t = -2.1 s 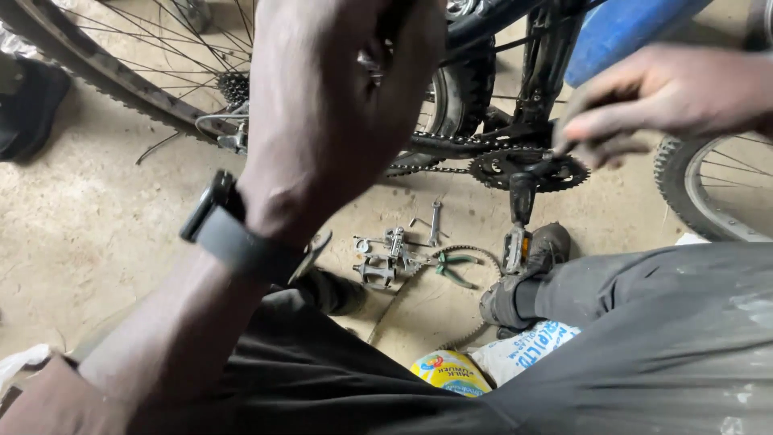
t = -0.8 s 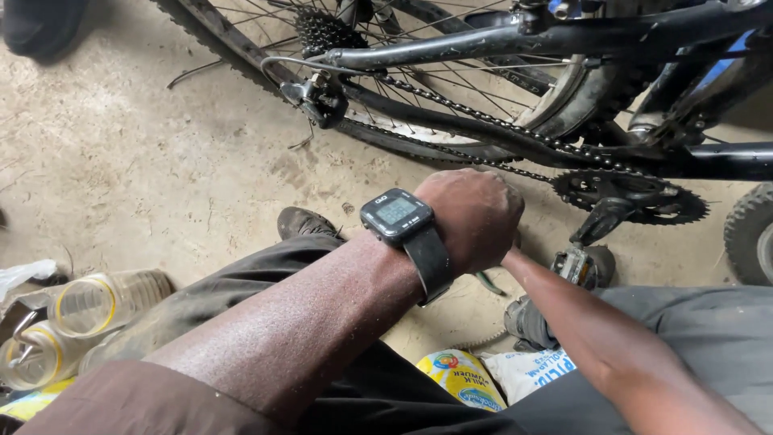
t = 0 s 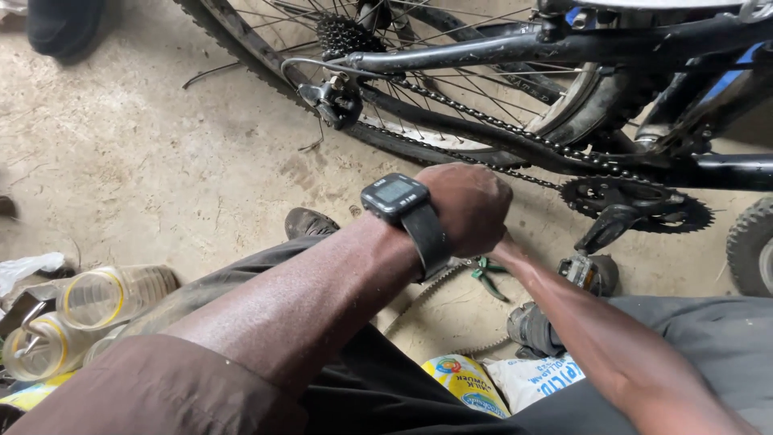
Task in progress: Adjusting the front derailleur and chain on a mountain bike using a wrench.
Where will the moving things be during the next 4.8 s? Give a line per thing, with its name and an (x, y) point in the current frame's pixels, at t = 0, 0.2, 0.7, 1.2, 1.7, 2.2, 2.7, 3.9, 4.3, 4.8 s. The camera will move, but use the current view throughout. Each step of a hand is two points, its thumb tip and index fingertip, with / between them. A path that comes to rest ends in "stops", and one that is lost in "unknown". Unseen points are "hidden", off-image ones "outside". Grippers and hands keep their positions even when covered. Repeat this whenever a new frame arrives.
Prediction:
metal front derailleur: hidden hidden (469, 285) (473, 275) (476, 268) (480, 265) (480, 249) (572, 280) (645, 276) (628, 314)
left hand: (468, 218)/(461, 220) (484, 220)/(477, 223) (460, 211)/(445, 199) (470, 217)/(462, 231) (527, 211)/(517, 222) (521, 216)/(508, 227) (533, 199)/(516, 203) (510, 266)/(492, 258) (481, 265)/(467, 269) (458, 250)/(446, 254)
right hand: (455, 243)/(457, 232) (454, 244)/(456, 230) (445, 265)/(449, 255) (374, 294)/(386, 286) (473, 273)/(481, 255) (474, 269)/(478, 256) (468, 264)/(476, 259) (521, 242)/(503, 227) (575, 236)/(552, 216) (557, 253)/(542, 239)

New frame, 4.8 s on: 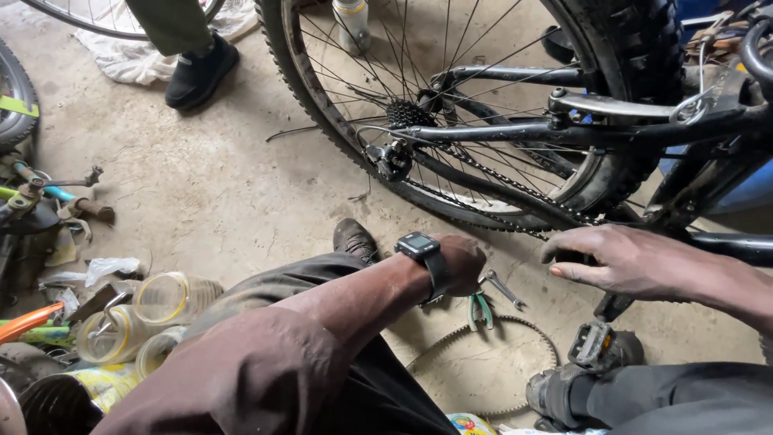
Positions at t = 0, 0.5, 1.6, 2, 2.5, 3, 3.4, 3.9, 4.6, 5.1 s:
metal front derailleur: (570, 256) (569, 259) (588, 253) (572, 246) (580, 230) (585, 236) (585, 240) (587, 244) (591, 249) (592, 252)
left hand: (473, 274)/(461, 278) (481, 278)/(473, 271) (411, 169)/(394, 160) (399, 151)/(390, 149) (408, 145)/(391, 152) (405, 155)/(394, 154) (446, 196)/(438, 204) (542, 258)/(529, 251) (522, 202)/(526, 201) (512, 220)/(512, 229)
right hand: (552, 272)/(542, 264) (552, 275)/(545, 270) (572, 272)/(557, 262) (559, 265)/(545, 255) (565, 251)/(550, 231) (568, 248)/(552, 235) (570, 258)/(554, 246) (585, 264)/(569, 250) (577, 266)/(569, 258) (575, 270)/(559, 255)

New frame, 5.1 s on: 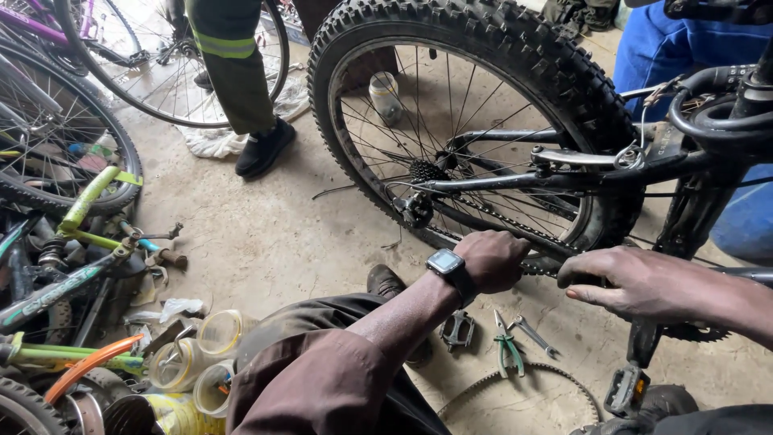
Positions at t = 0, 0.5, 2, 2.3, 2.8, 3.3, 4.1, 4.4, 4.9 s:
metal front derailleur: (582, 279) (582, 280) (587, 268) (588, 265) (585, 240) (571, 250) (562, 270) (563, 271) (583, 227)
left hand: (514, 254)/(516, 263) (513, 261)/(514, 267) (514, 274)/(510, 265) (516, 272)/(513, 265) (507, 286)/(502, 280) (506, 285)/(498, 290) (511, 292)/(503, 287) stops
right hand: (567, 294)/(556, 284) (566, 295)/(554, 286) (568, 277)/(576, 280) (569, 277)/(575, 278) (580, 252)/(563, 239) (567, 249)/(553, 243) (547, 283)/(544, 290) (550, 284)/(546, 291) (571, 244)/(562, 229)

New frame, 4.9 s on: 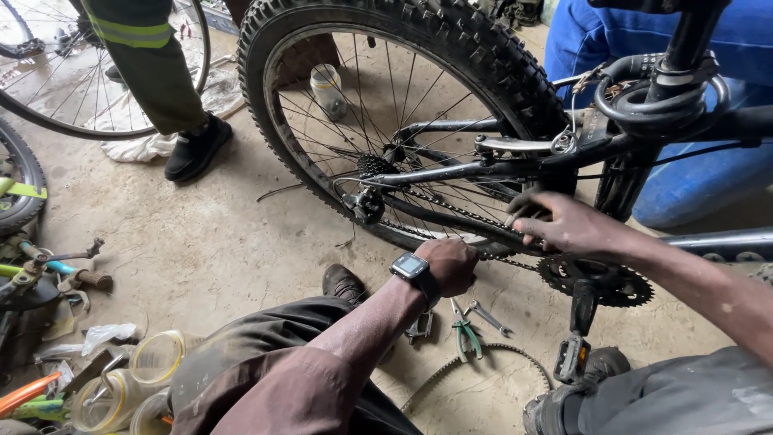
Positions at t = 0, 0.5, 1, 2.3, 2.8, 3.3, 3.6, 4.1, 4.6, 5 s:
metal front derailleur: (527, 214) (517, 242) (519, 269) (536, 224) (534, 230) (573, 224) (628, 215) (657, 241) (648, 241) (629, 239)
left hand: (468, 283)/(460, 276) (469, 282)/(461, 274) (453, 282)/(448, 275) (460, 277)/(455, 268) (476, 272)/(474, 262) (482, 282)/(477, 272) (486, 297)/(481, 283) (514, 306)/(520, 299) (560, 250)/(572, 239) (618, 231)/(603, 221)
right hand: (518, 231)/(508, 217) (508, 255)/(507, 256) (508, 283)/(499, 283) (517, 234)/(510, 229) (515, 246)/(508, 240) (561, 226)/(545, 231) (614, 201)/(598, 213) (656, 239)/(646, 246) (660, 240)/(632, 234) (640, 239)/(622, 240)

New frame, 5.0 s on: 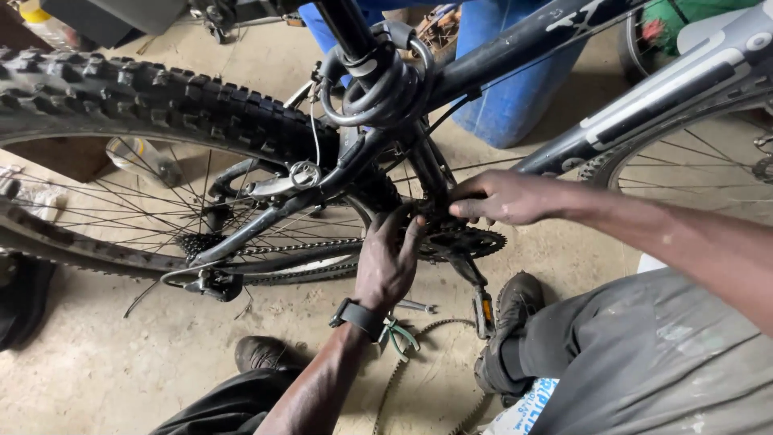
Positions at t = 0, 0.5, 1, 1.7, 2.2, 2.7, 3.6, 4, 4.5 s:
metal front derailleur: (444, 211) (430, 208) (426, 209) (422, 209) (426, 211) (428, 214) (428, 225) (423, 219) (423, 219)
left hand: (422, 217)/(414, 205) (414, 200)/(416, 223) (414, 205)/(417, 221) (411, 203)/(411, 218) (412, 193)/(409, 224) (399, 184)/(397, 193) (403, 226)/(394, 249) (332, 282)/(325, 279) (170, 260)/(180, 260)
right hand: (454, 206)/(446, 208) (427, 211)/(459, 221) (409, 206)/(460, 224) (407, 208)/(446, 224) (414, 209)/(444, 220) (433, 211)/(455, 213) (429, 258)/(419, 250) (388, 336)/(386, 328) (385, 319)/(384, 314)

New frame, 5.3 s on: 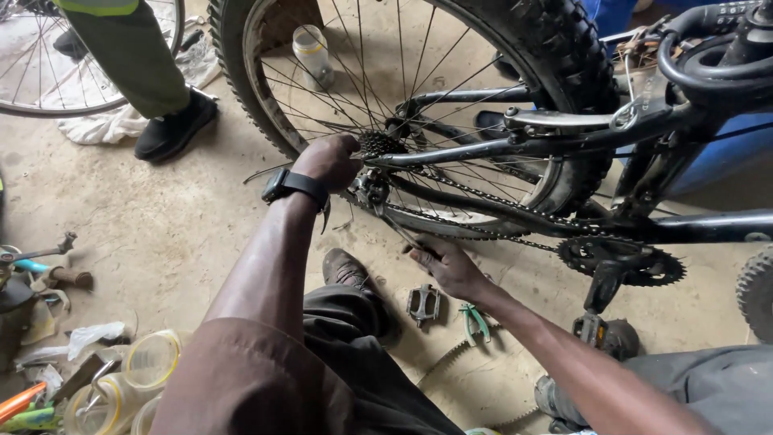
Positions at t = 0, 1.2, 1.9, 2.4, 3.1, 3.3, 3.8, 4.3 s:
long metal wrench: (401, 232) (400, 212) (369, 188) (383, 220) (660, 213) (706, 261) (675, 264) (653, 257)
metal front derailleur: (594, 215) (594, 215) (594, 215) (594, 215) (594, 215) (594, 215) (617, 225) (604, 228)
left hand: (361, 165)/(360, 151) (363, 159)/(360, 159) (339, 170)/(338, 166) (373, 181)/(369, 185) (381, 195)/(371, 202) (509, 245)/(505, 237) (676, 216)/(654, 207) (686, 222)/(659, 213)
right hand: (411, 250)/(413, 260) (422, 213)/(424, 217) (391, 178)/(384, 164) (410, 171)/(399, 183) (702, 229)/(715, 251) (713, 217)/(712, 246) (707, 237)/(700, 254) (717, 243)/(689, 241)

